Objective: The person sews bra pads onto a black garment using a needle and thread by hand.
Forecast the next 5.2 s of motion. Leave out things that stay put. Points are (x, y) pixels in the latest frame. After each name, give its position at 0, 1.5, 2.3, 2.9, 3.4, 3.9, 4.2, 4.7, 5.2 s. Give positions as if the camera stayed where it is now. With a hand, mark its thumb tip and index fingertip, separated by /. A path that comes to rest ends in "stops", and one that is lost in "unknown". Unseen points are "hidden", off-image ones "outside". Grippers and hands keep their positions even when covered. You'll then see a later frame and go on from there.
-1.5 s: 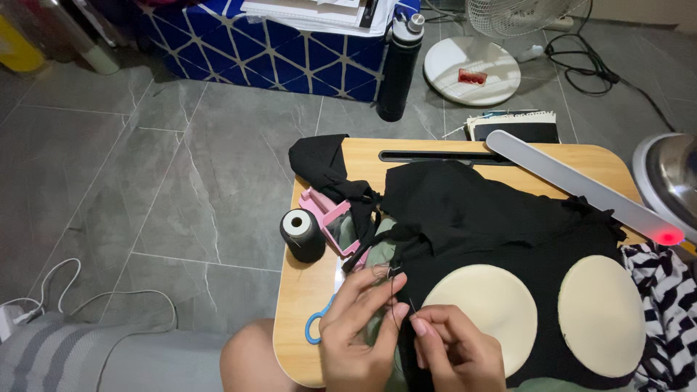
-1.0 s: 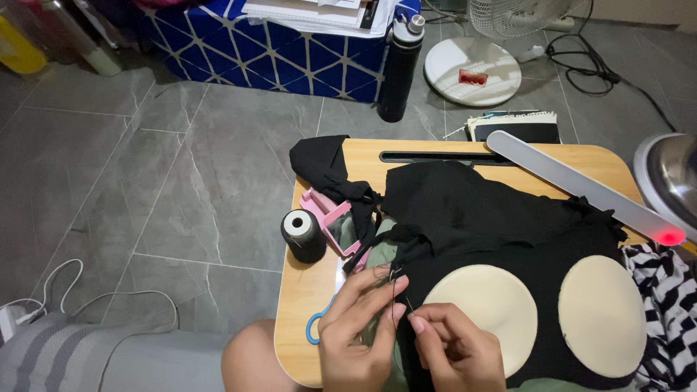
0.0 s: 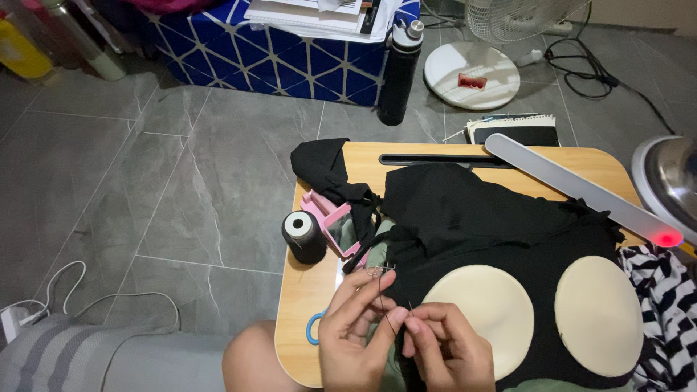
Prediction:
sewing needle with black thread: (411, 307) (462, 212) outside outside (502, 160) (446, 276) (425, 319) (406, 302) (408, 300)
black garment: (504, 257) (524, 250) (540, 274) (539, 277) (527, 271) (519, 263) (499, 252) (486, 243) (485, 244)
left hand: (400, 313)/(392, 275) (396, 307)/(389, 271) (400, 313)/(396, 286) (400, 314)/(409, 295) (390, 295)/(390, 276) (401, 307)/(396, 264) (399, 307)/(398, 261) (389, 299)/(401, 265) (388, 301)/(403, 268)
right hand: (412, 325)/(408, 318) (476, 219)/(465, 227) outside outside unknown

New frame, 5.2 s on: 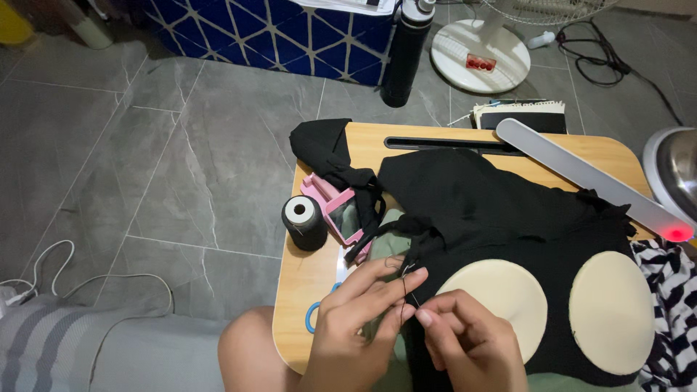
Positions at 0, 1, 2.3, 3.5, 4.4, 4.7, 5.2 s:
sewing needle with black thread: (416, 302) (417, 309) (420, 314) (445, 275) outside outside hidden
black garment: (513, 249) (520, 253) (526, 256) (573, 246) (572, 284) (564, 299) (548, 303)
left hand: (398, 307)/(418, 273) (408, 303)/(413, 271) (417, 311)/(425, 278) (422, 297)/(429, 270) (415, 311)/(417, 286) (414, 318)/(407, 303) (400, 319)/(398, 292)
right hand: (424, 314)/(420, 320) (425, 322)/(420, 309) (429, 320)/(421, 313) (448, 286)/(447, 286) outside outside/(679, 47) unknown

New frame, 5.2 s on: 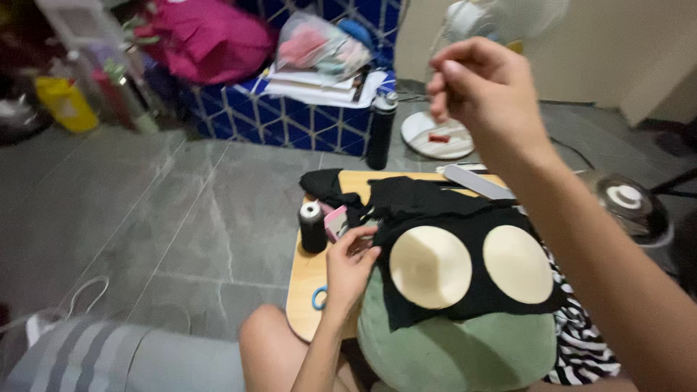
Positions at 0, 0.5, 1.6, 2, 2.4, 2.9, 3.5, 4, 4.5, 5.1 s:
sewing needle with black thread: (441, 63) (427, 105) hidden hidden hidden hidden (402, 236) (398, 248) (393, 251) (390, 249)
black garment: (457, 226) (460, 234) (449, 201) (445, 201) (445, 201) (440, 200) (435, 197) (431, 194) (428, 193) (433, 196)
left hand: (379, 251)/(376, 232) (383, 249)/(380, 226) (375, 210)/(379, 207) (382, 222)/(379, 211) (379, 222)/(378, 211) (378, 232)/(379, 216) stops
right hand: (447, 65)/(437, 65) (429, 108)/(415, 110) (456, 272)/(465, 282) (452, 61)/(445, 66) (400, 52)/(390, 59) (393, 33)/(392, 46) (416, 239)/(409, 238) (403, 256)/(403, 256) (400, 260)/(401, 258) (398, 256)/(397, 257)

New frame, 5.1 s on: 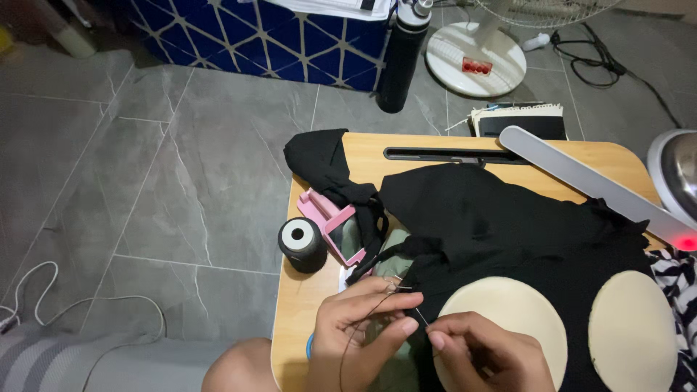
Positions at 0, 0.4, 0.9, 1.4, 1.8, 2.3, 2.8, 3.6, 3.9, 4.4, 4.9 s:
sewing needle with black thread: (423, 318) (422, 316) (421, 316) (420, 321) (429, 316) (423, 321) (429, 323) (440, 327) (431, 318) (427, 321) (425, 320)
left hand: (412, 329)/(414, 297) (413, 327)/(412, 299) (411, 327)/(414, 288) (410, 325)/(420, 300) (411, 326)/(422, 302) (409, 325)/(416, 296) (412, 331)/(419, 294) (406, 317)/(409, 287) (402, 311)/(405, 289) (402, 315)/(404, 290) (401, 320)/(408, 298)
right hand: (437, 336)/(436, 336) (437, 333)/(435, 335) (430, 334)/(429, 331) (427, 331)/(431, 319) (424, 333)/(442, 308) (425, 329)/(434, 317) (437, 332)/(443, 327) (455, 347)/(458, 357) (453, 336)/(459, 321) (447, 334)/(443, 332) (440, 338)/(436, 330)

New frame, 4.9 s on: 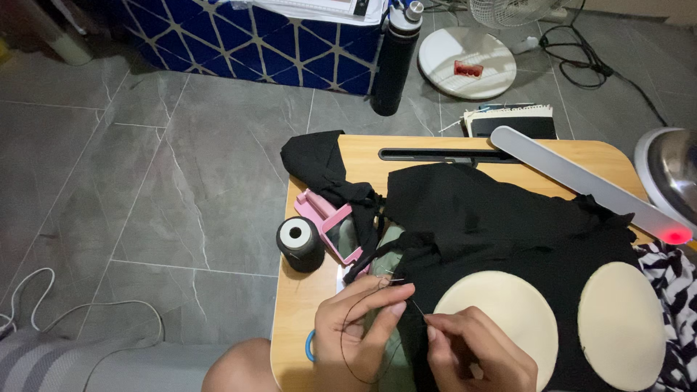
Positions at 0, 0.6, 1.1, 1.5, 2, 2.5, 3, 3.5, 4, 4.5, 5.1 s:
sewing needle with black thread: (420, 310) (418, 307) (418, 303) (415, 305) (414, 305) (410, 305) (408, 288) (408, 294) (460, 120) outside outside
black garment: (517, 258) (518, 257) (518, 256) (516, 254) (516, 258) (516, 259) (523, 263) (536, 269) (544, 276) (537, 260) (527, 258)
left hand: (398, 311)/(404, 289) (401, 310)/(405, 282) (403, 309)/(409, 285) (400, 312)/(417, 294) (403, 311)/(414, 296) (403, 308)/(412, 293) (404, 301)/(402, 289) (401, 310)/(395, 295) (406, 312)/(403, 301) (405, 317)/(397, 280) (407, 327)/(395, 282)
right hand: (436, 327)/(431, 319) (433, 323)/(429, 316) (427, 321)/(425, 313) (418, 313)/(434, 294) (428, 309)/(440, 289) (418, 322)/(422, 313) (419, 298)/(417, 289) (420, 305)/(425, 305) (469, 128)/(462, 138) outside/(528, 2) outside

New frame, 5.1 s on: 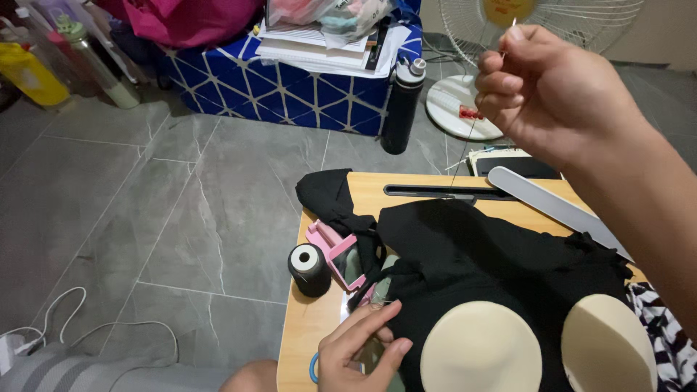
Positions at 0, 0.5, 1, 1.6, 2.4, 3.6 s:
sewing needle with black thread: (514, 25) (386, 244) (379, 278) (432, 219) (563, 199) hidden
left hand: (403, 345)/(393, 303) (394, 346)/(396, 316) (397, 355)/(401, 326) (392, 354)/(397, 325) (403, 348)/(395, 315) (399, 342)/(392, 314)
right hand: (517, 34)/(511, 45) (427, 275)/(390, 254) (421, 317)/(384, 290) (445, 257)/(439, 249) (566, 251)/(559, 234) (333, 100)/(316, 119)

